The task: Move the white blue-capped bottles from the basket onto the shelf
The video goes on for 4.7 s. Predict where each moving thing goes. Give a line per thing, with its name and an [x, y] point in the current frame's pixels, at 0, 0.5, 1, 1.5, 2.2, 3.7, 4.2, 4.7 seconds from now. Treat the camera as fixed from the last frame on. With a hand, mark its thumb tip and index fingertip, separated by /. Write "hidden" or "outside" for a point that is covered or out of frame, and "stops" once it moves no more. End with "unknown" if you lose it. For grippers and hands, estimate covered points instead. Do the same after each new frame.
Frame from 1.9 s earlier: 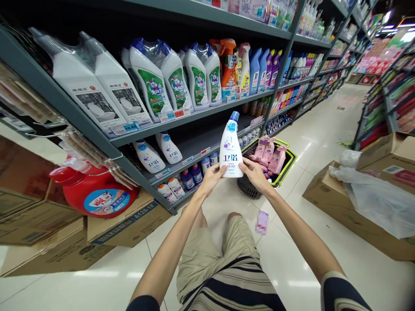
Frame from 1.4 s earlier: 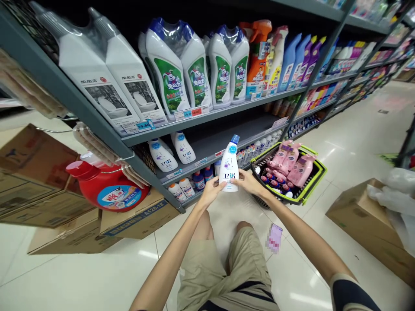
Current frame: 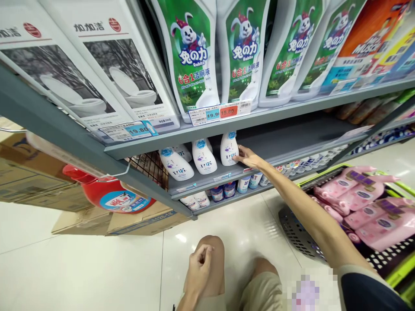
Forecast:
left hand: [211, 248]/[215, 253] [213, 248]/[215, 253] [211, 247]/[214, 251] [204, 257]/[207, 259] [203, 264]/[206, 266] [227, 165]/[224, 161] unknown
right hand: [232, 160]/[230, 149] [233, 160]/[230, 149] [230, 164]/[233, 152] [223, 163]/[240, 151] [225, 162]/[238, 155] [238, 160]/[236, 154] stops

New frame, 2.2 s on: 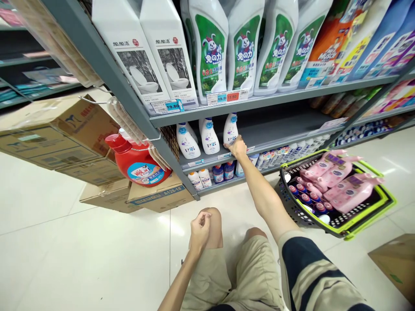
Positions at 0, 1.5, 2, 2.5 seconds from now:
left hand: [209, 215]/[211, 218] [228, 146]/[224, 143] unknown
right hand: [226, 144]/[237, 138] [236, 142]/[235, 138] stops

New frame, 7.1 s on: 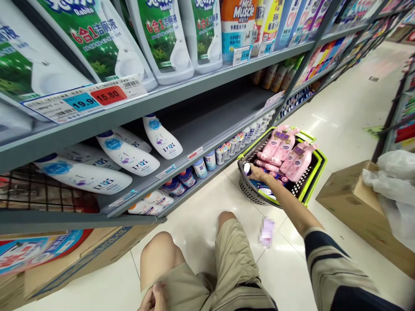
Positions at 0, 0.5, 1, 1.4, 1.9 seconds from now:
teal spray bottle with purple trigger: hidden [252, 178] [265, 177] [271, 177] [221, 298]

